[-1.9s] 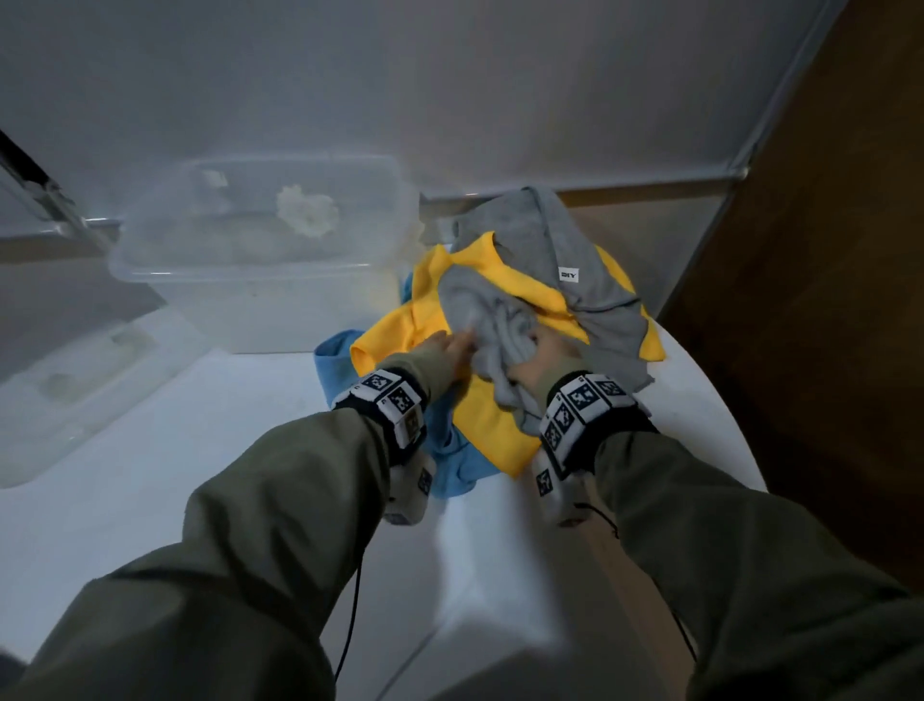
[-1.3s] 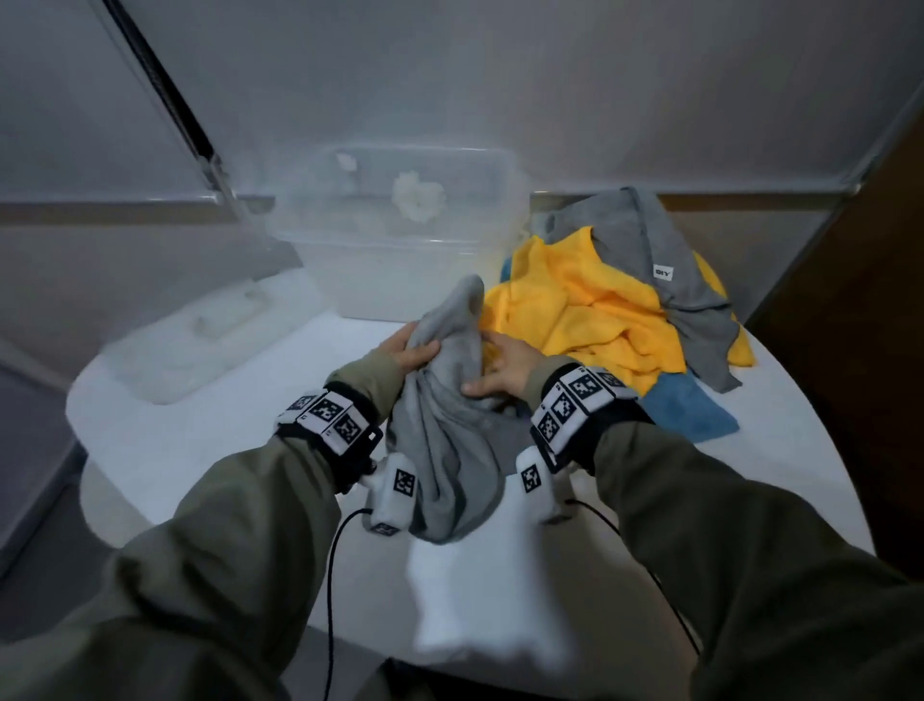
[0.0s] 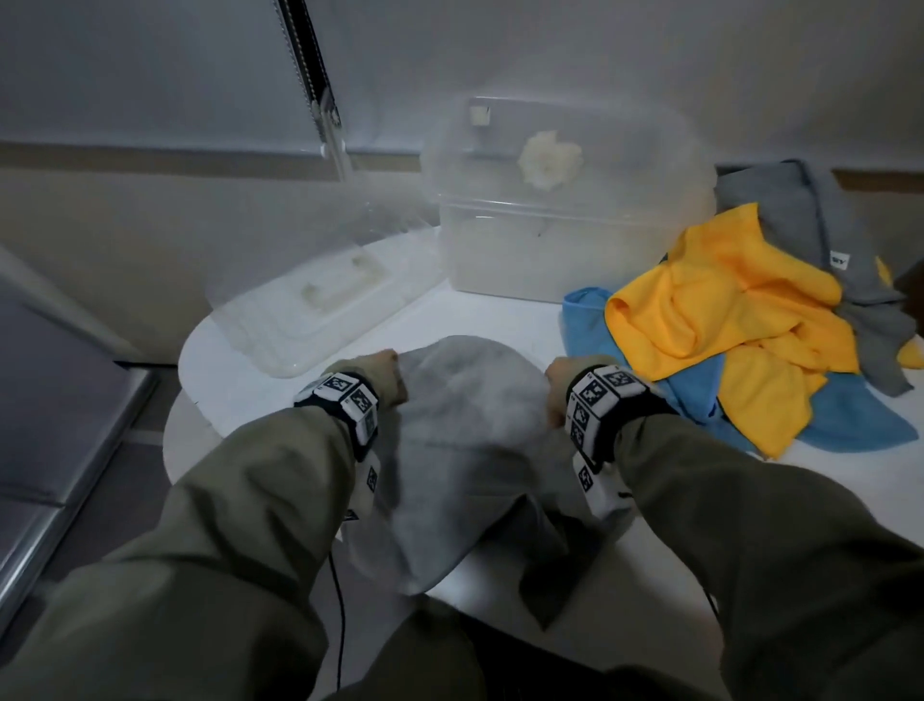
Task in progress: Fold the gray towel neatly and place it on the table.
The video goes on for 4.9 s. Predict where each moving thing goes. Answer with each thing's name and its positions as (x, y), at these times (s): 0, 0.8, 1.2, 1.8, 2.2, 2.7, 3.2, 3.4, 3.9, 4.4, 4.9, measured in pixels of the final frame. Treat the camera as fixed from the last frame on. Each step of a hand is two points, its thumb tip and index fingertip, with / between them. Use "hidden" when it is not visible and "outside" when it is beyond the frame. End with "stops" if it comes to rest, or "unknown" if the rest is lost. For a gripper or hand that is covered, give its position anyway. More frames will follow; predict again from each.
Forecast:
gray towel: (469, 448) (484, 434) (494, 431) (490, 429) (494, 402) (496, 336) (500, 272) (539, 308) (538, 323) (526, 237) (515, 269)
left hand: (402, 395)/(391, 358) (424, 400)/(407, 412) (386, 364)/(366, 365) (364, 347)/(346, 331) (350, 334)/(350, 318) (332, 272)/(329, 260) (307, 208)/(301, 191) (328, 225)/(325, 213) (418, 347)/(407, 366) (312, 124)/(312, 143) (372, 192)/(356, 171)
right hand: (552, 410)/(555, 393) (554, 336)/(572, 359) (587, 367)/(605, 386) (603, 415)/(610, 412) (627, 344)/(631, 355) (652, 284)/(664, 265) (677, 240)/(687, 230) (671, 253)/(692, 246) (658, 264)/(675, 256) (731, 193)/(737, 191) (684, 206)/(681, 188)

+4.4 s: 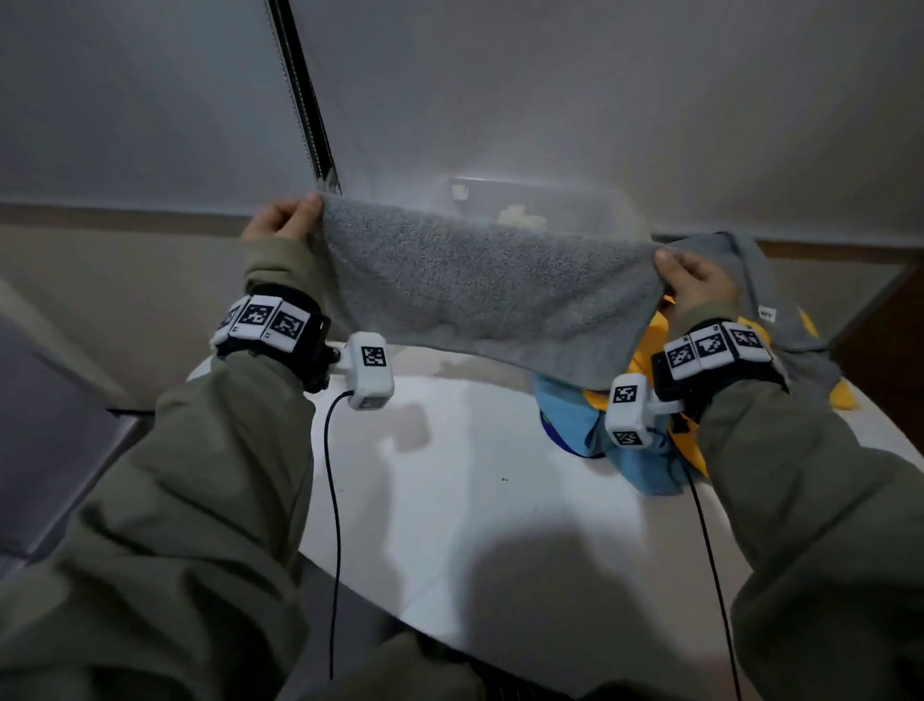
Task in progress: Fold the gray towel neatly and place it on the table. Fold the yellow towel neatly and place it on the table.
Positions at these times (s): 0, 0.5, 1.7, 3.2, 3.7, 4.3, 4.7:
gray towel: (488, 286) (482, 312) (439, 333) (431, 419) (381, 397) (410, 380) (462, 433)
left hand: (316, 197)/(316, 211) (362, 250)/(350, 233) (376, 295)/(375, 274) (412, 433)/(415, 414) (369, 356)/(391, 402) (395, 405)/(374, 381) (537, 345)/(533, 345)
right hand: (653, 255)/(656, 253) (617, 264)/(615, 251) (514, 299)/(514, 285) (483, 434)/(487, 412) (363, 429)/(380, 405) (435, 417)/(434, 396) (573, 354)/(566, 364)

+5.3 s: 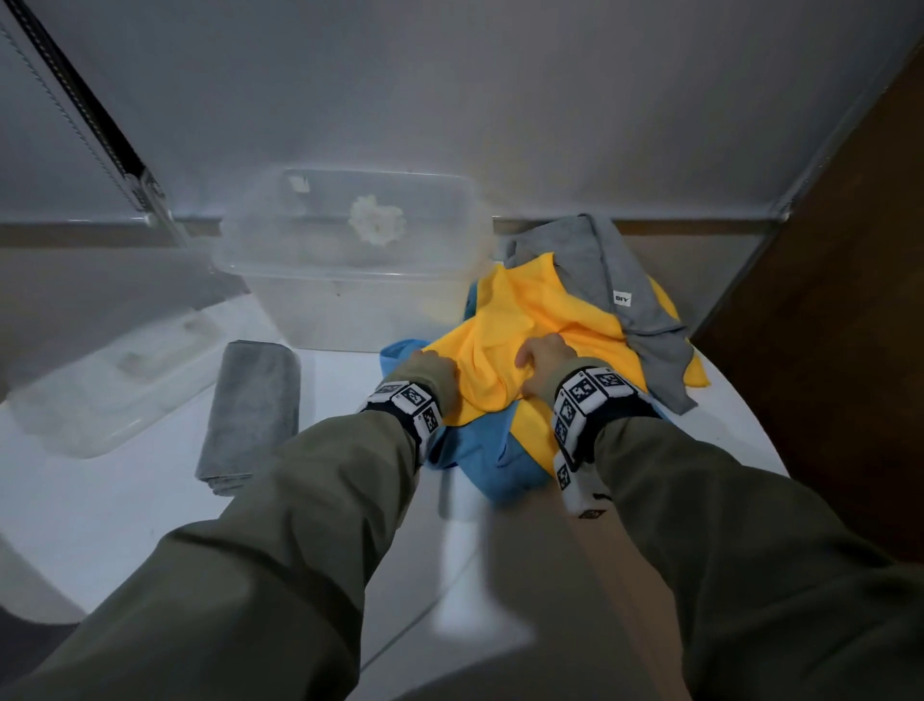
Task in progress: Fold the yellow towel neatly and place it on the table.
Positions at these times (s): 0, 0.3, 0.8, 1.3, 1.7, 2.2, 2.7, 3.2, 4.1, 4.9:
yellow towel: (513, 330) (505, 348) (424, 292) (350, 402) (347, 376) (360, 371) (320, 364) (310, 311) (337, 284) (406, 282)
left hand: (441, 404)/(445, 376) (464, 303)/(466, 302) (306, 288)/(307, 271) (211, 255)/(244, 246) (200, 239)/(212, 237) (190, 249)/(225, 238) (349, 207)/(351, 196) (286, 172)/(278, 149) (276, 115)/(261, 119) (331, 346)/(324, 344)
right hand: (531, 383)/(518, 367) (504, 357)/(506, 326) (509, 181)/(497, 194) (500, 252)/(505, 255) (492, 250)/(491, 246) (559, 228)/(548, 219) (377, 232)/(358, 241) (458, 282)/(416, 280) (445, 126)/(444, 88) (502, 56)/(488, 24)

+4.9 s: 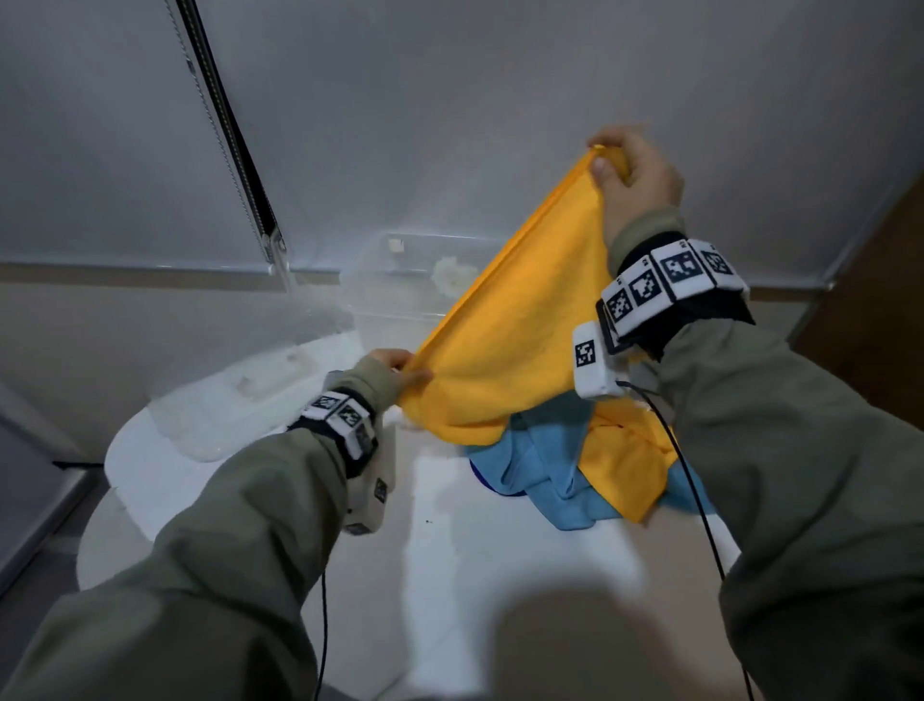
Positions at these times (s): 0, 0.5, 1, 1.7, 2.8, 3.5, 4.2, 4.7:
yellow towel: (520, 318) (502, 327) (490, 334) (496, 327) (445, 365) (423, 343) (432, 305) (440, 364)
left hand: (430, 375)/(420, 374) (371, 308)/(363, 316) (348, 272)/(335, 269) (355, 265)/(350, 252) (454, 298)/(450, 266) (360, 299)/(365, 271) (363, 273)/(381, 258) (375, 311)/(380, 306)
right hand: (602, 160)/(590, 139) (665, 258)/(664, 243) (637, 283)/(634, 277) (659, 285)/(656, 286) (479, 294)/(460, 258) (469, 307)/(485, 284) (498, 299)/(482, 280) (492, 328)/(503, 319)

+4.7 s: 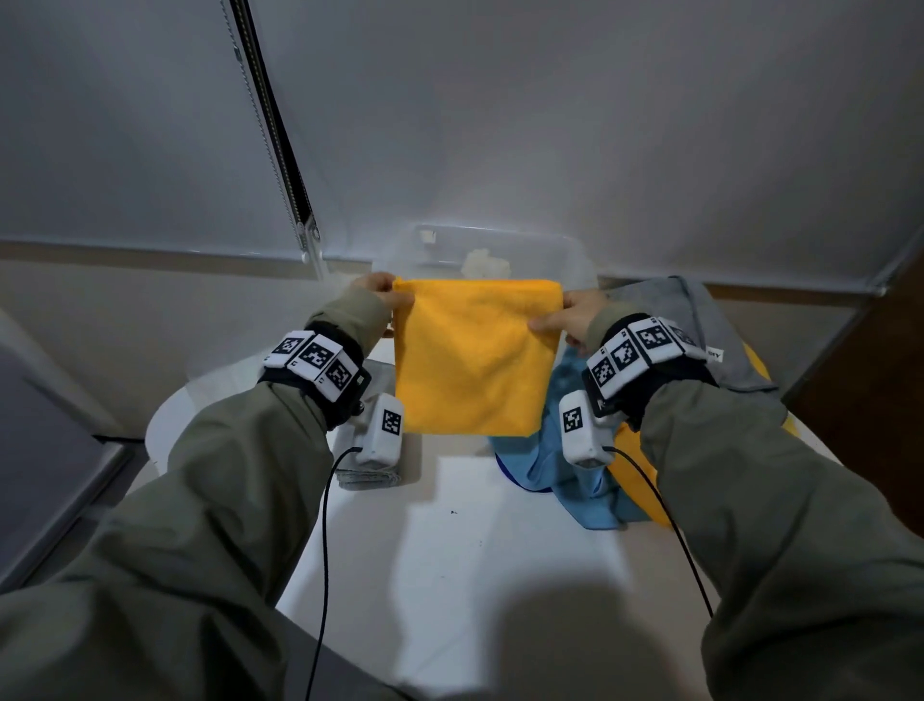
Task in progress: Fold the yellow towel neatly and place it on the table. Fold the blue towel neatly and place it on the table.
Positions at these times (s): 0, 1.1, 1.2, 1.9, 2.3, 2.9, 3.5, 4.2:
yellow towel: (474, 356) (466, 471) (463, 467) (430, 469) (428, 407) (417, 411) (456, 450) (456, 450)
blue towel: (549, 455) (549, 455) (549, 455) (549, 455) (549, 455) (549, 455) (604, 384) (759, 321)
left hand: (410, 301)/(415, 296) (467, 491)/(466, 458) (472, 476)/(465, 461) (417, 462)/(403, 464) (392, 454)/(389, 414) (390, 445)/(391, 416) (575, 465)/(566, 426) (612, 216)/(617, 212)
right hand: (527, 321)/(538, 313) (502, 489)/(526, 465) (494, 477)/(512, 451) (438, 488)/(476, 447) (463, 433)/(476, 386) (447, 428)/(443, 399) (595, 435)/(601, 412) (702, 220)/(694, 201)

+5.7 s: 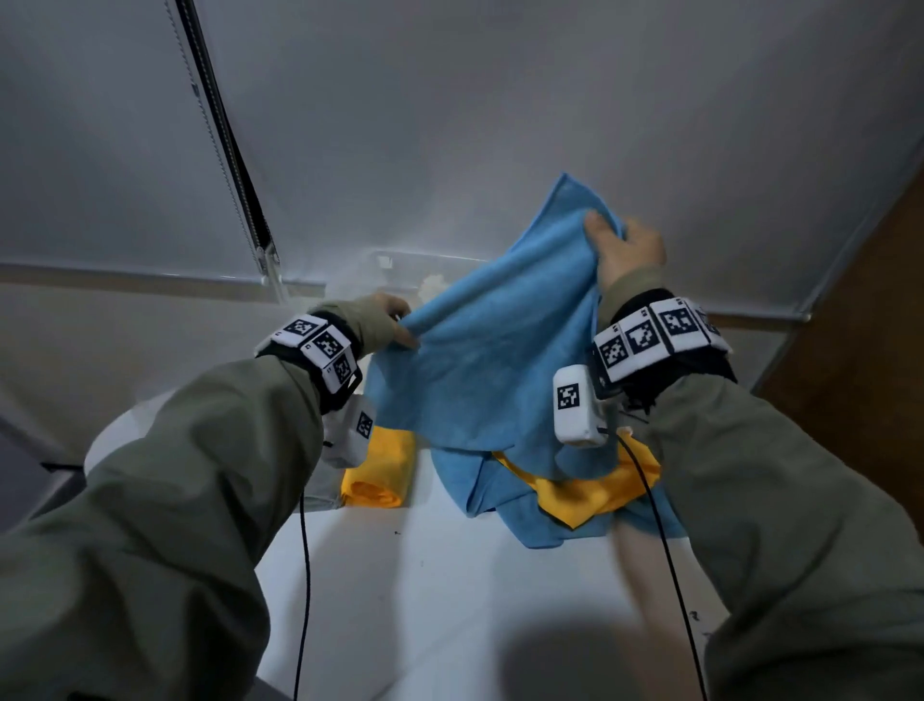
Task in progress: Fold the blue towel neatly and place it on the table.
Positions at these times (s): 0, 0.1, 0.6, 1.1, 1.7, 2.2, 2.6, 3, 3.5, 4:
blue towel: (498, 347) (509, 345) (496, 377) (480, 385) (480, 400) (467, 358) (457, 327) (447, 339) (465, 347) (485, 349)
left hand: (418, 350)/(414, 333) (399, 352)/(388, 341) (449, 281)/(442, 292) (465, 297)/(457, 290) (469, 269)/(457, 270) (436, 215)/(438, 202) (387, 195)/(401, 188) (376, 204)/(391, 200) (433, 235)/(443, 217) (475, 374)/(477, 345)
right hand: (585, 210)/(581, 242) (614, 217)/(611, 233) (520, 269)/(533, 271) (486, 273)/(497, 276) (474, 301)/(459, 283) (481, 286)/(487, 288) (537, 262)/(527, 214) (520, 256)/(489, 265) (488, 237)/(504, 194) (528, 187)/(521, 182)

